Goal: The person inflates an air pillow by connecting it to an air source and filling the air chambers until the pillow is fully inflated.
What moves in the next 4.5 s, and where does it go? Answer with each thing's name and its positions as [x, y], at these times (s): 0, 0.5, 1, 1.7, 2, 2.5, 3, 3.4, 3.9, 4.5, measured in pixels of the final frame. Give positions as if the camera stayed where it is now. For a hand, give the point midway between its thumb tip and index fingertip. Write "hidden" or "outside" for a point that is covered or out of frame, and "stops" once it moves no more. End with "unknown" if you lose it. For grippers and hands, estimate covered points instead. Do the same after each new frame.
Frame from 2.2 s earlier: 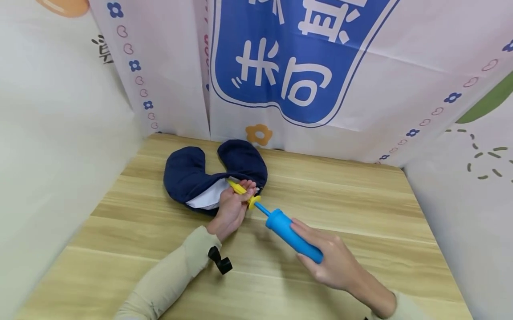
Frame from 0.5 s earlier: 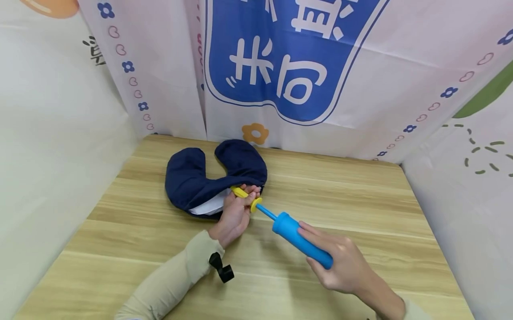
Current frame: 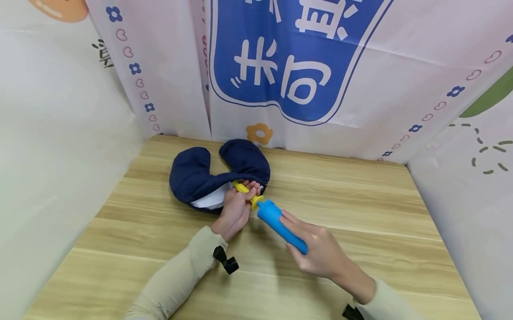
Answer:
blue hand pump with yellow nozzle: [274, 219] [314, 243] [276, 219] [299, 231] [277, 219] [313, 235] [285, 225] [295, 229] [305, 234] [299, 229]
left hand: [245, 185] [258, 192] [252, 189] [256, 183] [254, 187] [253, 179] [250, 186] [251, 183] [252, 186] [257, 186]
right hand: [278, 232] [316, 254] [278, 230] [304, 245] [280, 230] [319, 249] [288, 237] [298, 241] [310, 249] [303, 241]

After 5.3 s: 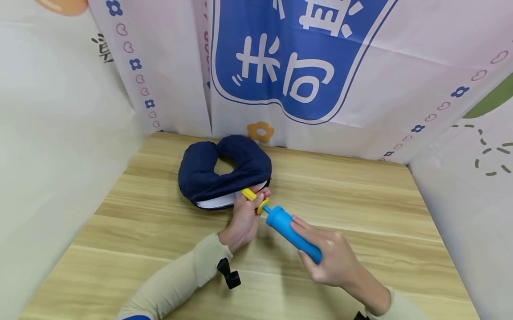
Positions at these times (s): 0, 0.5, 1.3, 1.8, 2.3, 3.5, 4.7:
blue hand pump with yellow nozzle: [285, 226] [323, 244] [299, 225] [326, 238] [288, 224] [286, 217] [295, 216]
left hand: [255, 190] [264, 187] [266, 190] [267, 191] [262, 194] [235, 186] [236, 187]
right hand: [291, 238] [332, 260] [302, 236] [333, 254] [289, 233] [288, 223] [267, 205]

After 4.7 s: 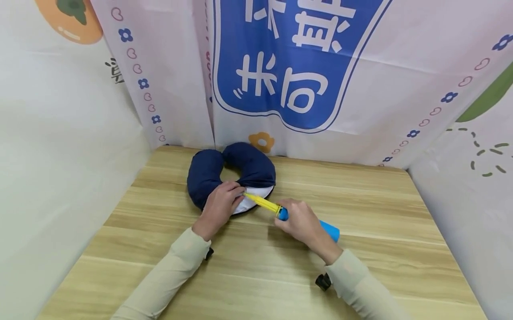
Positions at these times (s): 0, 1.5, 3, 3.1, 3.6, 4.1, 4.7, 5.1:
navy blue U-shaped neck pillow: [232, 181] [231, 192] [242, 199] [242, 199] [241, 201] [241, 202] [242, 205] [246, 206]
blue hand pump with yellow nozzle: [295, 220] [358, 210] [358, 214] stops
left hand: [238, 194] [237, 203] [251, 214] [249, 214] [230, 212] [233, 222] [234, 233] [235, 238]
right hand: [269, 210] [329, 210] [327, 205] [323, 202] [283, 205] [276, 202] [280, 205] [283, 213]

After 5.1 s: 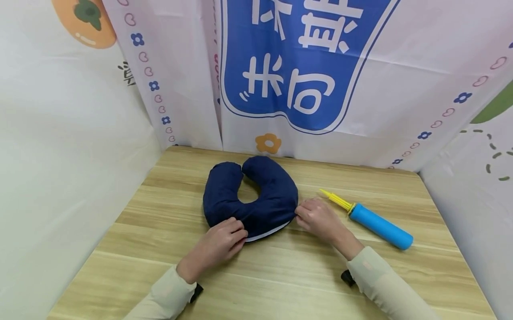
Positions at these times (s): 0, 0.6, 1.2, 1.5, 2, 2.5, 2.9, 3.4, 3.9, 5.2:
navy blue U-shaped neck pillow: [251, 206] [250, 205] [246, 203] [248, 197] [253, 194] [252, 195] [250, 191] [246, 183] [245, 179] [250, 180]
left hand: [240, 238] [236, 239] [223, 228] [216, 214] [218, 214] [263, 235] [260, 227] [251, 213] [245, 204] [236, 210]
right hand: [289, 214] [291, 214] [281, 216] [278, 223] [267, 230] [277, 223] [268, 213] [259, 202] [256, 198] [262, 198]

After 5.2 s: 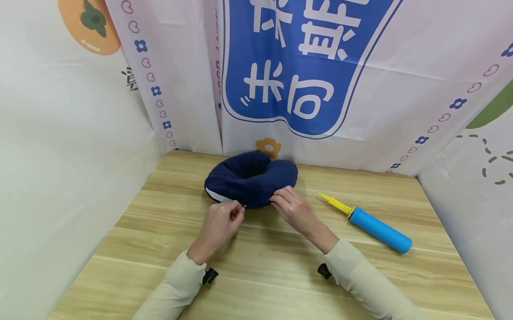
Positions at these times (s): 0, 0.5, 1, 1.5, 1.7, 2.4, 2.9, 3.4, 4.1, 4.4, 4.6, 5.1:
navy blue U-shaped neck pillow: [251, 183] [253, 188] [255, 188] [258, 189] [256, 189] [261, 189] [266, 190] [268, 200] [267, 200] [267, 200] [265, 199] [261, 207]
left hand: [237, 213] [242, 218] [235, 217] [242, 218] [240, 220] [236, 216] [223, 216] [222, 225] [220, 184] [222, 184] [219, 185] [212, 204]
right hand: [263, 201] [258, 211] [265, 209] [257, 213] [258, 210] [265, 211] [274, 208] [279, 223] [307, 197] [301, 195] [299, 191] [295, 189]

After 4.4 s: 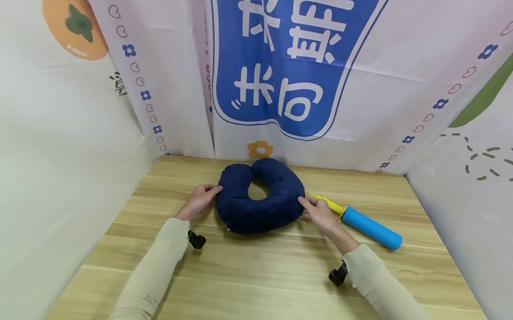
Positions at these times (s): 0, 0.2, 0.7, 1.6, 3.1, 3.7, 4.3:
left hand: [214, 187] [212, 189] [205, 208] [203, 201] [198, 206] [206, 200] [207, 220]
right hand: [293, 197] [292, 193] [288, 190] [289, 201] [292, 199] [285, 216] [282, 194]

